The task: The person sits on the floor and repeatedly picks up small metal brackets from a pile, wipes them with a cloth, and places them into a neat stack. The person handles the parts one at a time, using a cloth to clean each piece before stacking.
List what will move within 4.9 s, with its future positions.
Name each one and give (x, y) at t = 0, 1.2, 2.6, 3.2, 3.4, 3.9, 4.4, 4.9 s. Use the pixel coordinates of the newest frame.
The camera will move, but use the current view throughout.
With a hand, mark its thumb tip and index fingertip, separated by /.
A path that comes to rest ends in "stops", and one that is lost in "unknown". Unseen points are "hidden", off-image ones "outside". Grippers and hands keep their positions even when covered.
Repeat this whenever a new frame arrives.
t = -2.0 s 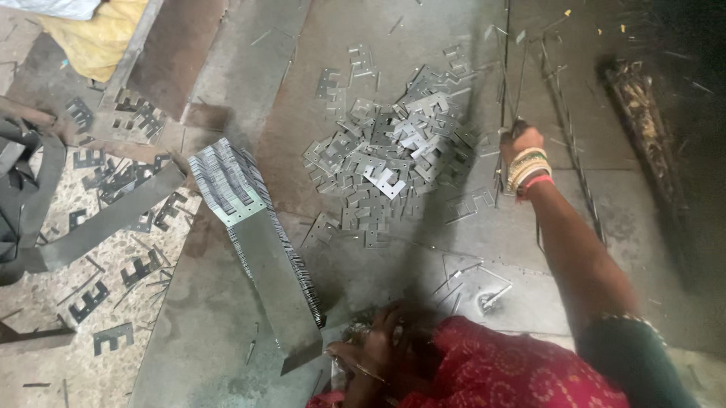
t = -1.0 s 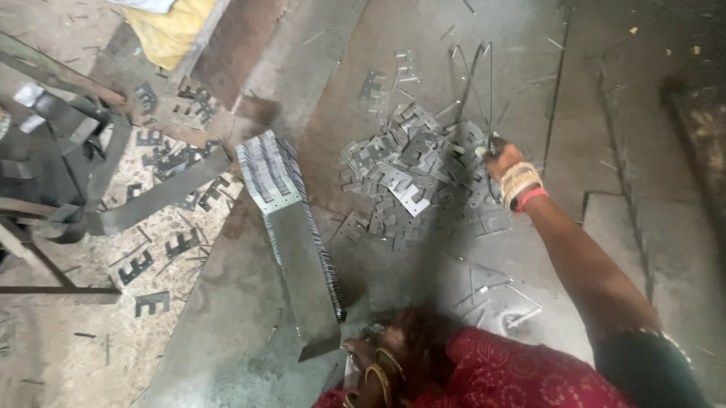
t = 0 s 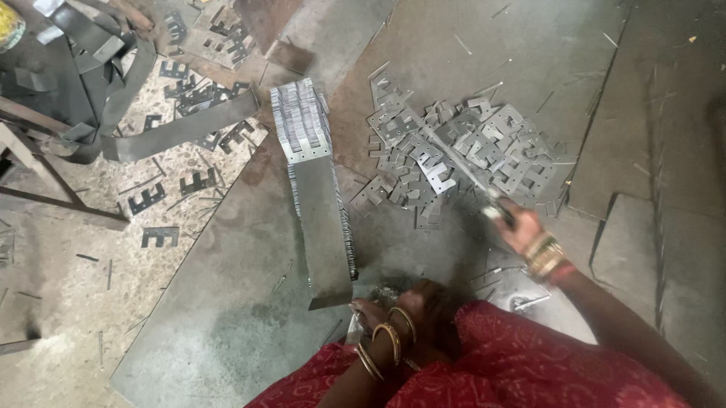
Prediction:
long metal tongs: (459, 164) (519, 240) (614, 239) (611, 218) (613, 211) (604, 207) stops
small dark magnet block: hidden hidden hidden hidden hidden hidden (462, 264) (400, 114)
E-shaped metal plate: hidden hidden hidden (413, 145) (412, 145) (423, 164) (405, 144) (381, 118)
left hand: (442, 302)/(440, 289) (450, 310)/(451, 300) (414, 161)/(401, 135) (415, 164)/(401, 143) (411, 163)/(399, 143) (416, 170)/(415, 166) (408, 252)/(404, 245) (401, 267)/(400, 261)
right hand: (497, 224)/(497, 207) (585, 261)/(599, 269) (589, 264)/(607, 254) (582, 274)/(604, 257) (587, 276)/(607, 262) (560, 239)/(569, 219) (454, 229)/(453, 224) (397, 128)/(387, 99)

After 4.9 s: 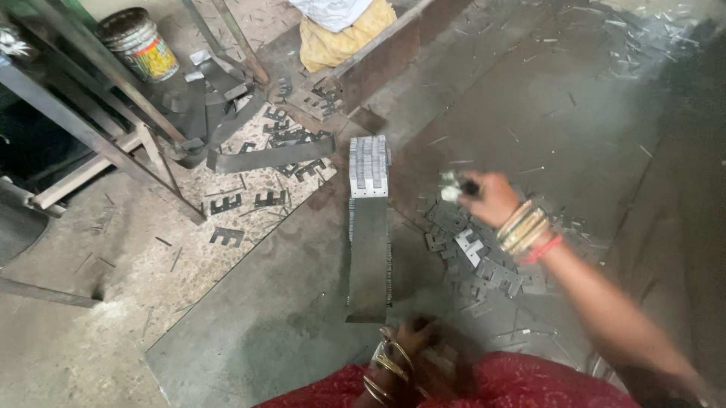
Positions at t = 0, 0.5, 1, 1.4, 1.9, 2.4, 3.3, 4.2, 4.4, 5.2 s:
small dark magnet block: (467, 187) (635, 275) (612, 240) (600, 264) (580, 279) (527, 306) (529, 316) (534, 312) (546, 313) (546, 332)
bunch of E-shaped metal plates: hidden hidden hidden hidden hidden (472, 328) (458, 328) stops
left hand: (435, 326)/(434, 321) (456, 330)/(460, 331) (467, 330)/(469, 334) (469, 331)/(473, 335) (467, 334)/(471, 335) (451, 317)/(468, 321) (444, 310)/(458, 312) (444, 314)/(455, 318) (444, 313)/(454, 313) (441, 312)/(465, 322)
right hand: (463, 197)/(458, 173) (642, 291)/(644, 285) (619, 266)/(614, 247) (602, 278)/(608, 276) (570, 297)/(576, 281) (520, 317)/(520, 293) (529, 332)/(552, 316) (526, 321)/(542, 299) (535, 321)/(536, 306) (544, 335)/(539, 317)

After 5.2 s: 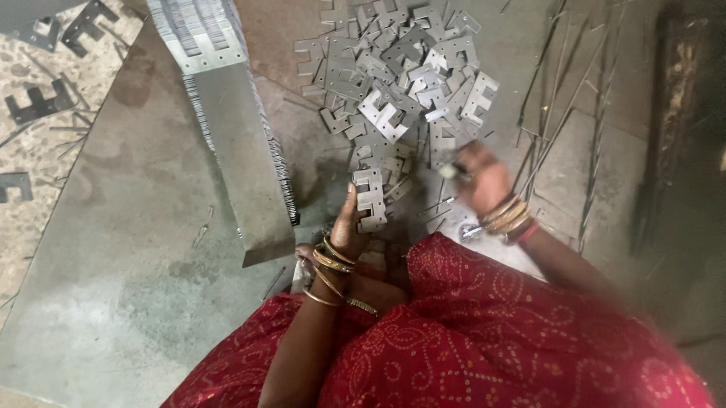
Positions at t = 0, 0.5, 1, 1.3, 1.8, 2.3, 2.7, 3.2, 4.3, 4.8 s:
small dark magnet block: (459, 170) (481, 162) (483, 160) (477, 158) (482, 160) (487, 159) (486, 170) outside (492, 93) (481, 136)
bunch of E-shaped metal plates: (370, 199) (374, 208) (366, 194) (367, 196) (368, 196) (378, 202) (374, 200) (358, 186) (380, 216) (380, 209)
left hand: (347, 185)/(376, 184) (337, 182)/(384, 181) (355, 185)/(360, 179) (360, 184)/(364, 178) (359, 181)/(364, 173) (372, 185)/(375, 177) (369, 184)/(373, 175) (354, 180)/(355, 173) (371, 196)/(378, 190) (372, 194)/(374, 189)
right hand: (457, 174)/(452, 156) (487, 182)/(492, 150) (489, 180)/(493, 148) (484, 176)/(491, 148) (478, 166)/(490, 149) (489, 173)/(507, 151) (484, 178)/(483, 165) outside (497, 113)/(500, 81) (493, 148)/(480, 123)

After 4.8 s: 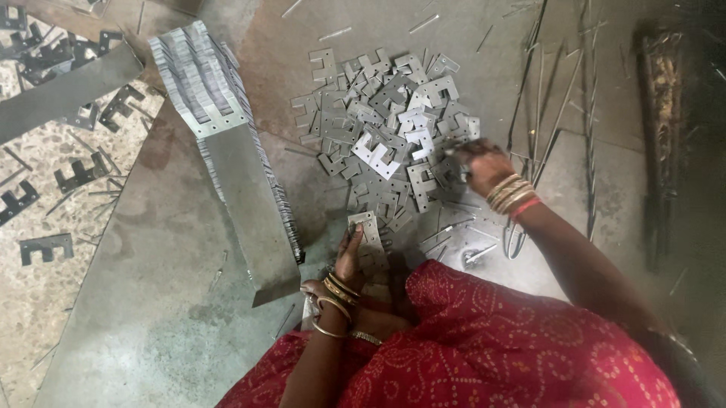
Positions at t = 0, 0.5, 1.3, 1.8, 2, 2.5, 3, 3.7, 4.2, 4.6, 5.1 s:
small dark magnet block: (458, 162) (428, 197) (421, 205) (420, 155) (430, 178) (423, 195) (450, 147) (455, 168) (451, 162) (447, 184) (429, 189)
E-shaped metal plate: (424, 186) (400, 229) hidden hidden hidden hidden hidden hidden hidden hidden hidden
left hand: (358, 226)/(362, 220) (359, 227)/(367, 221) (347, 222)/(374, 226) (342, 227)/(362, 224) (339, 227)/(363, 224) (347, 228)/(356, 225) (332, 226)/(368, 222) (330, 226)/(368, 223) (348, 229)/(363, 227) (342, 225)/(373, 229) (334, 229)/(374, 230)
right hand: (471, 172)/(456, 150) (434, 210)/(427, 188) (426, 204)/(414, 191) (437, 168)/(424, 147) (424, 181)/(421, 169) (424, 213)/(437, 205) (469, 166)/(448, 139) (461, 182)/(466, 176) (474, 171)/(442, 152) (447, 180)/(437, 175) (438, 206)/(434, 175)

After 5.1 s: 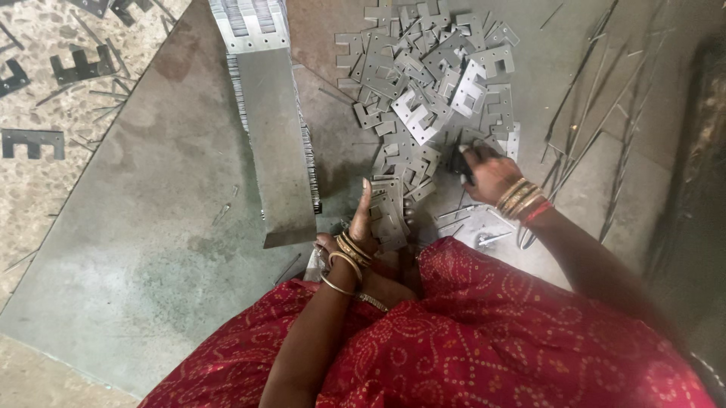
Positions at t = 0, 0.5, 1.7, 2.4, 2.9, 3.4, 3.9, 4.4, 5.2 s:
small dark magnet block: (462, 161) (438, 223) (490, 172) (506, 145) (480, 160) (482, 158) (511, 141) (494, 149) (453, 187)
bunch of E-shaped metal plates: (388, 212) (382, 201) (385, 205) (381, 204) (388, 204) (387, 209) (381, 204) (379, 203) (373, 193)
E-shaped metal plate: hidden hidden hidden hidden hidden hidden hidden (479, 152) (435, 198)
left hand: (362, 181)/(399, 192) (365, 189)/(383, 181) (372, 186)/(393, 191) (387, 197)/(396, 193) (383, 196)/(389, 190) (367, 187)/(392, 192) (368, 185)/(394, 192) (372, 183)/(397, 191) (372, 179)/(386, 180)
right hand: (468, 180)/(470, 147) (436, 220)/(430, 210) (493, 192)/(503, 175) (499, 155)/(528, 136) (472, 172)/(466, 164) (477, 153)/(476, 137) (506, 148)/(521, 133) (479, 161)/(502, 142) (439, 193)/(438, 190)

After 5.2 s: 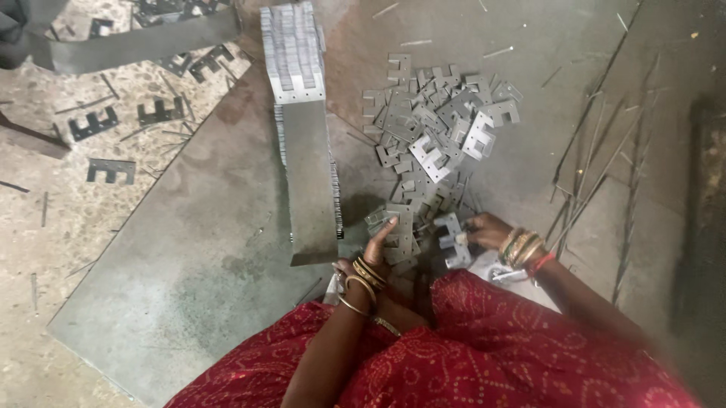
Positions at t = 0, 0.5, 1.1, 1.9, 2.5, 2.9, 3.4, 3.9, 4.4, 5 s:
small dark magnet block: (470, 230) (479, 201) (481, 193) (483, 51) (527, 150) (494, 113) (483, 178) (466, 193) (479, 196) (465, 192)
E-shaped metal plate: (453, 240) (454, 198) (457, 185) (443, 38) hidden hidden hidden hidden hidden hidden
left hand: (393, 219)/(406, 221) (398, 225)/(406, 221) (398, 225)/(405, 222) (389, 219)/(401, 215) (404, 225)/(412, 226) (403, 228)/(416, 230) (401, 225)/(411, 226) (397, 225)/(408, 226) (400, 233)/(406, 229) (389, 225)/(405, 226)
right hand: (456, 235)/(456, 233) (473, 210)/(464, 195) (473, 199)/(467, 186) (474, 87)/(473, 81) (524, 159)/(526, 141) (501, 137)/(499, 98) (484, 194)/(488, 164) (485, 214)/(459, 202) (485, 211)/(493, 183) (462, 211)/(458, 188)

